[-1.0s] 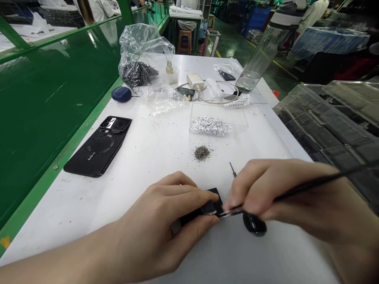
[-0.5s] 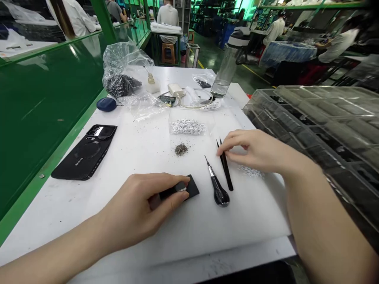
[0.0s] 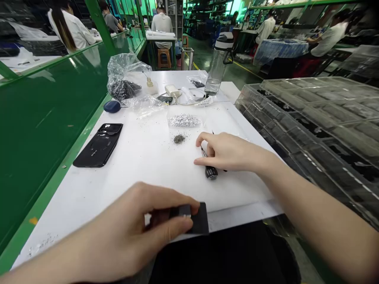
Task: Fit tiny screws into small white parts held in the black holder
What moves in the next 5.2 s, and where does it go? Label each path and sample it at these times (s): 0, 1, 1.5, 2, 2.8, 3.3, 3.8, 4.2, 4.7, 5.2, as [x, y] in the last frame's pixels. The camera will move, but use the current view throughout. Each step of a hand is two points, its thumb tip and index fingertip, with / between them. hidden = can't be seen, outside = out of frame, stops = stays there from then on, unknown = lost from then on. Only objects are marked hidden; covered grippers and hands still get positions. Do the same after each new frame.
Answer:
flat black holder block: [191, 219] [195, 237] [195, 239] [199, 237] [183, 172] [179, 173] stops
small dark grey housing: [185, 211] [204, 231] [202, 234] [206, 239] [179, 172] [176, 170] [176, 170] [179, 173] [178, 169] [176, 167]
left hand: [189, 220]/[205, 226] [202, 240]/[209, 252] [203, 241]/[210, 254] [203, 251]/[216, 235] [176, 173]/[179, 177] [182, 99]/[177, 98] [183, 150]/[187, 149] [178, 177]/[188, 168] [179, 174]/[188, 166] [179, 171]/[185, 174]

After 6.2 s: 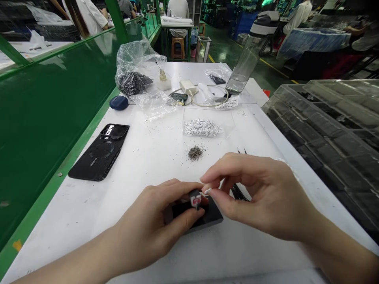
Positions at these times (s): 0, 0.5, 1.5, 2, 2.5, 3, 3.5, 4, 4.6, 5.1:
black tweezers: [243, 152] [243, 152] [243, 152] [253, 180] [309, 128] [241, 147] [237, 146] [237, 149] [248, 169] [242, 178]
flat black holder block: [198, 215] [193, 215] [192, 221] [199, 218] [198, 213] [196, 214] [197, 213] [197, 212] [190, 207] [188, 208]
small dark grey housing: [196, 200] [196, 202] [196, 210] [201, 222] [200, 215] [200, 216] [200, 216] [199, 217] [194, 206] [194, 206]
small white plastic part: [207, 192] [198, 204] [197, 213] [204, 226] [203, 220] [203, 222] [202, 223] [201, 224] [197, 211] [197, 211]
left hand: [198, 207]/[209, 203] [195, 210]/[210, 212] [200, 224]/[217, 221] [197, 225]/[227, 215] [199, 218]/[223, 211] [201, 222]/[227, 211] unknown
right hand: [209, 194]/[200, 189] [204, 201]/[187, 199] [204, 214]/[188, 205] [236, 156]/[237, 153] [261, 120]/[240, 126] [209, 147]/[202, 144] [208, 155]/[205, 154] [208, 157]/[205, 156] [224, 196]/[218, 188] [215, 211]/[208, 206]

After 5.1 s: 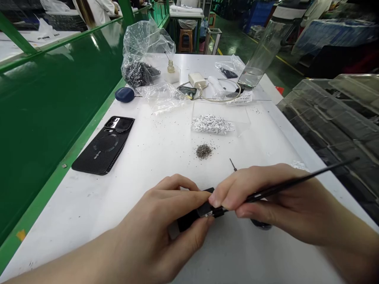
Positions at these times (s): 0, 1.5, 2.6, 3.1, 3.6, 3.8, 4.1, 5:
left hand: [206, 217]/[212, 238] [205, 216]/[221, 228] [203, 215]/[218, 227] [204, 214]/[215, 224] stops
right hand: [232, 219]/[225, 214] [233, 221]/[225, 216] [235, 216]/[226, 213] [235, 220]/[228, 223] [236, 211]/[225, 212] [232, 212]/[222, 211] [235, 215]/[226, 214] [231, 213]/[222, 212]

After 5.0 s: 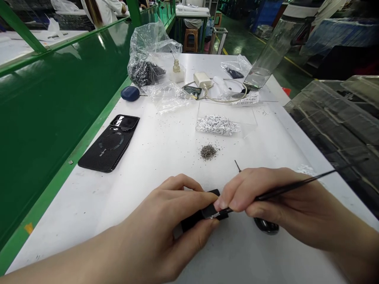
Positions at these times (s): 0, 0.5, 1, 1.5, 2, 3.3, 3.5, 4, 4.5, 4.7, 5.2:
black tweezers: [287, 188] [299, 201] [287, 155] [267, 152] [267, 150] [280, 184] [277, 184] [278, 180] [279, 182] [278, 183] [283, 184]
left hand: [209, 219]/[220, 226] [207, 215]/[223, 221] [207, 215]/[229, 211] [204, 219]/[237, 204] [205, 214]/[236, 202] [209, 219]/[215, 235] [210, 217]/[220, 231] [210, 217]/[227, 228] [209, 213]/[225, 226] [209, 215]/[227, 227] [210, 218]/[227, 229]
right hand: [238, 216]/[229, 214] [239, 233]/[226, 230] [234, 159]/[232, 158] [228, 156]/[224, 156] [229, 155]/[224, 157] [238, 212]/[229, 210] [240, 212]/[228, 210] [239, 208]/[230, 207] [240, 209]/[229, 208] [243, 213]/[230, 211] [241, 214]/[230, 215]

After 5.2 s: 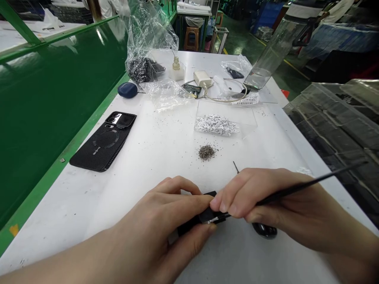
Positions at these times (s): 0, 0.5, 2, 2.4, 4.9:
black tweezers: [287, 190] [310, 144] [269, 149] [269, 150] [300, 133]
left hand: [207, 222]/[225, 235] [205, 219]/[231, 217] [198, 220]/[223, 204] [197, 221]/[222, 203] [214, 236]/[224, 219]
right hand: [241, 220]/[229, 221] [252, 147]/[247, 150] [231, 153]/[226, 155] [230, 153]/[224, 154] [253, 131]/[248, 139]

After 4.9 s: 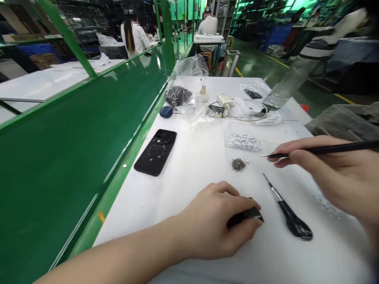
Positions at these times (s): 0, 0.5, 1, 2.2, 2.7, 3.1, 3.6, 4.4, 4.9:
black tweezers: [326, 150] [293, 155] [296, 157] [326, 189] [323, 188] [321, 186] [325, 200] [321, 202] [317, 190]
flat black holder block: [243, 215] [247, 207] [247, 208] [244, 210] [244, 209] [244, 209] [238, 204] stops
small dark grey housing: [253, 213] [250, 210] [249, 212] [251, 212] [251, 211] [251, 211] [246, 202] stops
small white plastic part: [257, 218] [252, 214] [251, 216] [254, 216] [254, 215] [254, 216] [252, 206] stops
left hand: [261, 226]/[265, 216] [247, 214]/[276, 207] [242, 211]/[268, 202] [250, 215]/[266, 224] [253, 215]/[266, 225] [251, 214]/[261, 226] [245, 205]/[264, 206] [245, 206]/[265, 209] [249, 205]/[254, 216]
right hand: [285, 147]/[279, 153] [263, 159]/[258, 161] [262, 160]/[257, 162] [287, 214]/[278, 211] [291, 215]/[281, 210] [292, 209]/[281, 206] [277, 210]/[276, 207] [275, 213]/[274, 210] [273, 204]/[271, 203]

